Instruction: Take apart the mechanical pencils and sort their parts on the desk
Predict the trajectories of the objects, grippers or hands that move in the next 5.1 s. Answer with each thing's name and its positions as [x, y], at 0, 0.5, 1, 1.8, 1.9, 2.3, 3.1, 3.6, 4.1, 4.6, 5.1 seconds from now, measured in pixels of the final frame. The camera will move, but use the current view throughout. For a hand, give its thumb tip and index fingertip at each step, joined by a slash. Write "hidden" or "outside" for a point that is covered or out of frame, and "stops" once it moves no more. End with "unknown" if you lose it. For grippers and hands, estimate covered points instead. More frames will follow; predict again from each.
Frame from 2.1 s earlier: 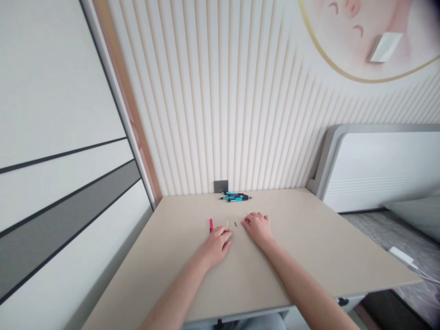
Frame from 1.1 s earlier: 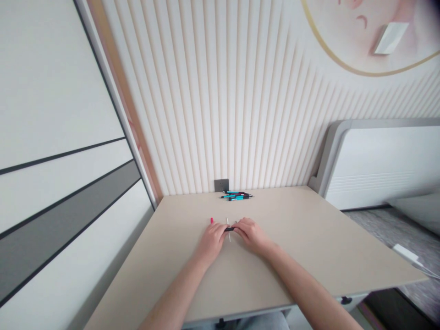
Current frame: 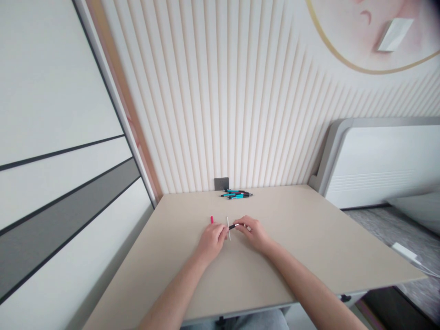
black pencil grip section: [232, 226] [229, 226] [226, 224] [226, 222] [227, 223] [250, 209] [266, 212] [265, 216] stops
turquoise mechanical pencil barrel: hidden hidden hidden hidden hidden hidden [233, 190] [233, 190] [232, 192] [245, 196] [231, 214]
black pencil grip section: hidden hidden hidden hidden hidden hidden hidden hidden [237, 193] [252, 200] [236, 218]
silver cone tip: [238, 225] [236, 223] [249, 215] hidden hidden hidden [251, 216] stops
left hand: [227, 229]/[227, 238] [224, 226]/[225, 239] [223, 225]/[223, 237] [225, 227]/[226, 227] [226, 228]/[227, 227] [227, 230]/[227, 228] [224, 194]/[225, 191] [226, 194]/[227, 193] [228, 194]/[227, 195] [238, 202]/[239, 199] [223, 219]/[227, 217]
right hand: [237, 226]/[233, 228] [241, 222]/[235, 222] [254, 217]/[247, 216] [243, 222]/[240, 218] [240, 224]/[237, 221] [251, 211]/[248, 210] [265, 210]/[263, 209] [268, 207]/[264, 207] [269, 207]/[264, 207] [261, 201]/[255, 203] [239, 216]/[241, 225]

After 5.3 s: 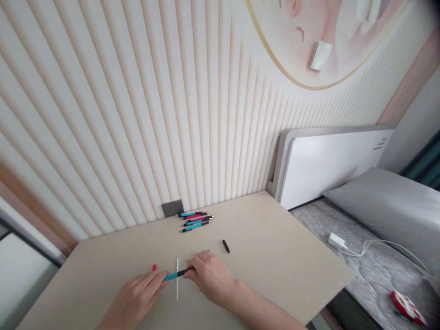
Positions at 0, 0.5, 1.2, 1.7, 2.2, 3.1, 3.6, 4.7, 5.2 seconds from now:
turquoise mechanical pencil barrel: [170, 277] [163, 291] [157, 285] [154, 284] [153, 282] [159, 285] [160, 285] [164, 296] [168, 295]
black pencil grip section: [183, 272] [180, 284] [173, 278] [172, 274] [170, 270] [177, 273] [177, 274] [182, 287] [184, 287]
silver cone tip: hidden [187, 282] [182, 273] [184, 270] [217, 240] [213, 250] [213, 252] [205, 260] [205, 260]
left hand: [162, 282]/[167, 277] [159, 295]/[164, 290] [154, 290]/[159, 283] [152, 288]/[157, 285] [151, 285]/[154, 285] [156, 287]/[159, 291] [157, 288]/[158, 294] [165, 297]/[168, 290] [166, 298]/[169, 292]
right hand: [184, 275]/[188, 273] [185, 283]/[179, 286] [182, 274]/[178, 276] [188, 270]/[185, 272] [219, 243]/[216, 241] [216, 255]/[212, 249] [213, 255]/[211, 245] [182, 289]/[180, 292] [185, 286]/[189, 296]

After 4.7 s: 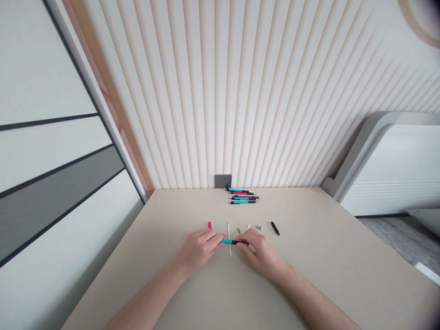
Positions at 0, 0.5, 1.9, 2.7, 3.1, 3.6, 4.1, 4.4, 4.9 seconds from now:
turquoise mechanical pencil barrel: [225, 242] [228, 243] [227, 240] [225, 237] [225, 237] [227, 241] [225, 236] [224, 236] [212, 221]
black pencil grip section: [236, 242] [238, 243] [243, 240] [243, 237] [244, 237] [245, 242] [247, 238] [252, 245] [252, 247]
left hand: [223, 244]/[223, 241] [224, 245]/[225, 242] [219, 245]/[221, 241] [219, 240]/[220, 241] [219, 240]/[220, 241] [220, 243]/[221, 243] [217, 239]/[216, 243] [216, 238]/[219, 237] [208, 228]/[210, 223]
right hand: [239, 243]/[234, 246] [240, 242]/[241, 253] [244, 237]/[244, 250] [244, 239]/[243, 237] [242, 243]/[239, 236] [242, 244]/[239, 244] [243, 242]/[239, 240] [244, 243]/[242, 248] [248, 245]/[248, 251]

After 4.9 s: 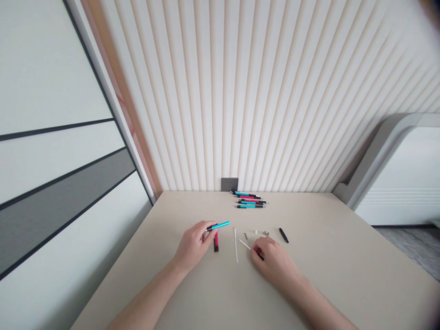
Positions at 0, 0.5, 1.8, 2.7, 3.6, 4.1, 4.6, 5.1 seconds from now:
turquoise mechanical pencil barrel: [219, 225] [231, 246] [208, 226] [207, 239] [202, 237] [199, 236] [201, 232] [203, 240]
small white plastic piece: hidden hidden [243, 258] [261, 229] [258, 231] hidden hidden hidden
left hand: [215, 232]/[216, 227] [227, 249]/[226, 251] [207, 230]/[212, 226] [202, 237]/[208, 240] [202, 238]/[205, 240] [201, 237]/[202, 238] [202, 235]/[204, 227] [205, 237]/[207, 227]
right hand: [256, 252]/[256, 258] [248, 254]/[245, 246] [248, 259]/[248, 263] [265, 230]/[261, 228] [263, 230]/[262, 232] [262, 232]/[260, 234] [262, 232]/[260, 233] [260, 236]/[258, 235]

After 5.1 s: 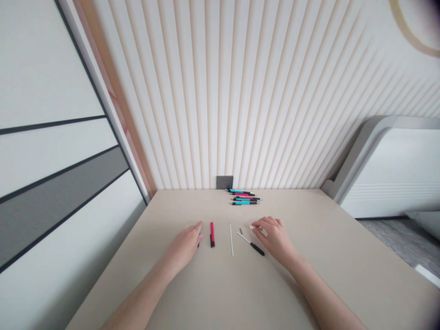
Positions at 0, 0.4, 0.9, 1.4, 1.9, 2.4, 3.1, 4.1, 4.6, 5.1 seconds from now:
turquoise mechanical pencil barrel: [199, 237] [199, 236] [203, 235] [205, 227] [206, 226] [204, 225] [205, 229] stops
black pencil grip section: [257, 248] [255, 242] [255, 237] [256, 237] [252, 243] [249, 241] [228, 246] [222, 239] [223, 240] [231, 244]
thin white refill tube: [244, 237] [242, 236] [243, 229] [245, 226] [246, 224] [248, 224] [246, 231] [235, 242] [233, 238] [231, 232]
left hand: [201, 234]/[203, 224] [200, 235]/[203, 224] [205, 236]/[208, 224] [216, 239]/[216, 226] [215, 244]/[215, 233] [214, 242]/[216, 229] [229, 250]/[229, 249] [222, 242]/[224, 241] [224, 242]/[225, 242] [231, 248]/[236, 241]
right hand: [254, 230]/[252, 229] [249, 242]/[245, 242] [251, 236]/[242, 233] [251, 233]/[245, 231] [250, 231]/[247, 228] [249, 231]/[248, 229] [242, 238]/[241, 239] [241, 246]/[235, 247] [237, 248]/[231, 247] [237, 248]/[230, 240]

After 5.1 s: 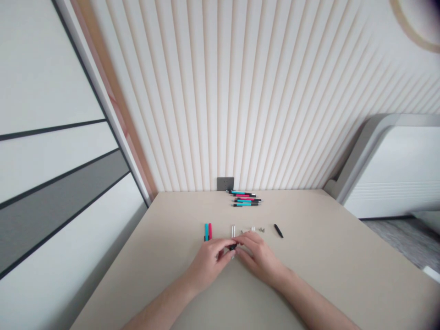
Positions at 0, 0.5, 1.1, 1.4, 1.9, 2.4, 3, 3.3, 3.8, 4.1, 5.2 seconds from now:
black pencil grip section: [232, 247] [237, 242] [240, 238] [241, 236] [242, 232] [239, 245] [249, 242] [254, 250] [243, 262] [246, 262] [283, 228]
small metal spring: hidden hidden hidden [231, 252] [232, 248] [231, 249] [232, 243] [234, 249] [235, 252] [234, 251] [242, 231]
left hand: [233, 251]/[237, 244] [230, 248]/[236, 235] [234, 262]/[238, 261] [234, 261]/[238, 262] [231, 252]/[237, 246] [233, 253]/[238, 253] [230, 248]/[231, 257] [232, 252]/[230, 261] [234, 255]/[232, 262] [235, 255]/[238, 250] [241, 235]/[239, 237]
right hand: [238, 251]/[231, 243] [241, 246]/[235, 244] [244, 242]/[239, 241] [244, 241]/[239, 238] [247, 238]/[242, 234] [244, 247]/[238, 244] [252, 240]/[244, 235] [247, 248]/[238, 250] [239, 252]/[237, 255] [239, 249]/[237, 254] [283, 220]/[278, 221]

